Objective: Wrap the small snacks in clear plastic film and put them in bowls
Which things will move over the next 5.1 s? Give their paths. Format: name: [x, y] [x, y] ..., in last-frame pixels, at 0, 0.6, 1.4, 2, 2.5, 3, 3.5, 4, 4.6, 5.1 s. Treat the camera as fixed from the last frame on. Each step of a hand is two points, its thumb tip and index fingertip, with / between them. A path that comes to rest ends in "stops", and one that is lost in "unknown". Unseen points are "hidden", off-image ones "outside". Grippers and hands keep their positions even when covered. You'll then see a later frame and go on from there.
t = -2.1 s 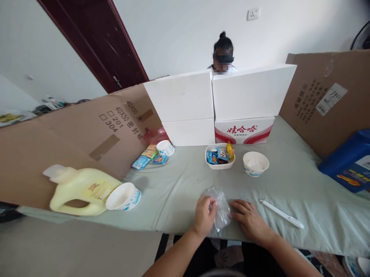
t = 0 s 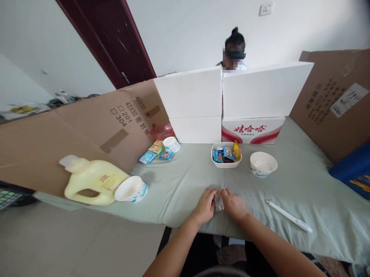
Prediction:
clear plastic film: [219, 202] [223, 200] [259, 160] hidden hidden hidden hidden hidden hidden hidden
blue snack packet: [166, 155] [166, 155] [166, 155] [166, 155] [166, 154] [197, 174] [223, 201] [226, 200] [226, 200] [216, 200]
clear plastic film: [166, 155] [166, 155] [166, 155] [166, 155] [166, 154] [197, 174] [225, 202] [226, 200] [227, 200] [215, 200]
left hand: [212, 202]/[220, 193] [217, 202]/[218, 200] [213, 199]/[217, 193] [215, 202]/[218, 195] [174, 154]/[168, 151] [197, 177]/[195, 170] [215, 200]/[215, 192] [219, 209]/[222, 204] [220, 200]/[220, 196] [207, 202]/[211, 195]
right hand: [225, 196]/[222, 197] [232, 185]/[232, 186] [261, 160]/[260, 161] [255, 166]/[255, 167] unknown

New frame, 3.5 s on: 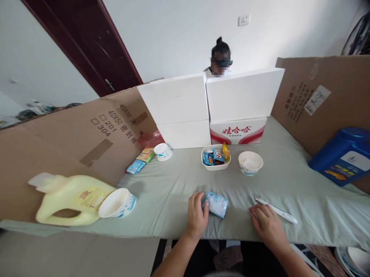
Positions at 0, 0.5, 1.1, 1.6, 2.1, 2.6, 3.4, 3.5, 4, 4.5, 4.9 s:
blue snack packet: [215, 204] [217, 202] [217, 202] [208, 204] [217, 206] [217, 206] [217, 199] [210, 191] [209, 150] [218, 159] [215, 161]
clear plastic film: [216, 205] [218, 202] [218, 202] [207, 204] [217, 206] [212, 210] [216, 210] [215, 209] [208, 209] [208, 209] [214, 206]
left hand: [207, 204]/[206, 196] [211, 213]/[214, 207] [212, 203]/[211, 200] [199, 207]/[202, 199] [200, 214]/[204, 215] [205, 233]/[212, 231] [210, 207]/[216, 194] [205, 200]/[210, 188] [210, 153]/[208, 150] [218, 166]/[219, 156] [218, 213]/[220, 208]
right hand: [252, 212]/[249, 209] [235, 206]/[227, 202] [262, 208]/[258, 204] [214, 208]/[207, 199] [256, 214]/[248, 217] [227, 230]/[221, 233] [223, 228]/[224, 196] [224, 228]/[224, 197] stops

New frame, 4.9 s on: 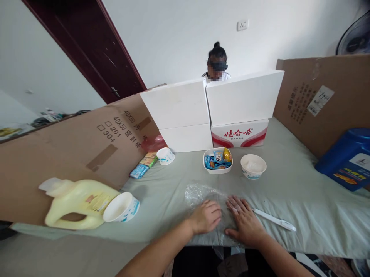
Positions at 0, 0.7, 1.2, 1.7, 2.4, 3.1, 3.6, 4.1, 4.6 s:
left hand: [221, 218]/[223, 214] [210, 208]/[205, 189] [194, 263]/[198, 243] [190, 209]/[191, 211] [190, 199]/[189, 193] [222, 218]/[222, 199] [186, 208]/[183, 197] [186, 229]/[193, 230] [186, 227]/[192, 228]
right hand: [227, 232]/[226, 204] [222, 215]/[226, 192] [252, 260]/[237, 233] [243, 210]/[240, 212] [242, 201]/[240, 192] [224, 212]/[220, 196] [235, 212]/[237, 196] [250, 231]/[243, 230] [249, 229]/[244, 230]

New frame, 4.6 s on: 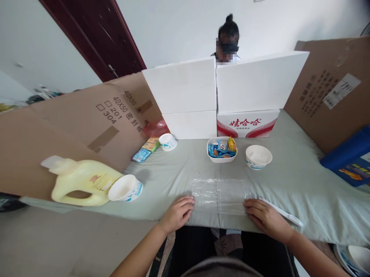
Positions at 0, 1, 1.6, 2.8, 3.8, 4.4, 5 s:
clear plastic film: [220, 195] [218, 191] [220, 192] [225, 199] [225, 199] [222, 199] [223, 202]
left hand: [189, 209]/[194, 210] [193, 185]/[193, 180] [204, 195]/[202, 180] [221, 194]/[222, 194] [218, 190]/[218, 192] [221, 194]/[224, 189] [228, 212]/[226, 187]
right hand: [250, 215]/[245, 215] [243, 187]/[241, 181] [233, 203]/[235, 186] [240, 214]/[230, 211] [236, 219]/[230, 206] [232, 224]/[222, 210] [230, 216]/[226, 215]

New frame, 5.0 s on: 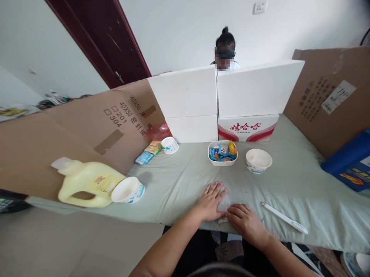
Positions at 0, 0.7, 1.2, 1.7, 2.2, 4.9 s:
clear plastic film: [224, 205] [225, 201] [225, 200] [223, 200] [256, 163] hidden
blue and brown snack packet: [144, 158] [144, 158] [144, 158] [144, 158] [144, 158] [203, 190]
clear plastic film: [144, 158] [144, 158] [144, 158] [144, 158] [144, 158] [205, 190]
left hand: [229, 216]/[227, 190] [219, 202]/[220, 200] [219, 198]/[220, 197] [218, 199]/[219, 192] [214, 199]/[215, 190] [203, 195]/[206, 185]
right hand: [230, 219]/[227, 218] [233, 207]/[230, 196] [230, 196]/[229, 194] [228, 196]/[226, 194] [255, 165]/[249, 164] [250, 216]/[247, 211]

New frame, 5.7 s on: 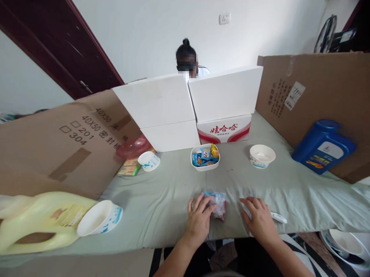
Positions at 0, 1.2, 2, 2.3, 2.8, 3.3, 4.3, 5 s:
blue and brown snack packet: [214, 204] [213, 209] [213, 209] [213, 209] [216, 211] [217, 214] [205, 155] [205, 155]
clear plastic film: [217, 204] [205, 204] [209, 211] [209, 217] [211, 221] [213, 225] [202, 216] [209, 216]
left hand: [207, 213]/[217, 209] [188, 204]/[188, 206] [194, 214]/[197, 213] [196, 256]/[198, 259] [210, 215]/[212, 206] [215, 228]/[213, 201] [201, 152]/[198, 150] [199, 238]/[194, 206]
right hand: [244, 209]/[240, 201] [245, 203]/[243, 198] [248, 199]/[243, 198] [247, 197]/[243, 194] [227, 219]/[226, 205] [224, 235]/[221, 193] [224, 240]/[219, 199] [230, 214]/[231, 188]

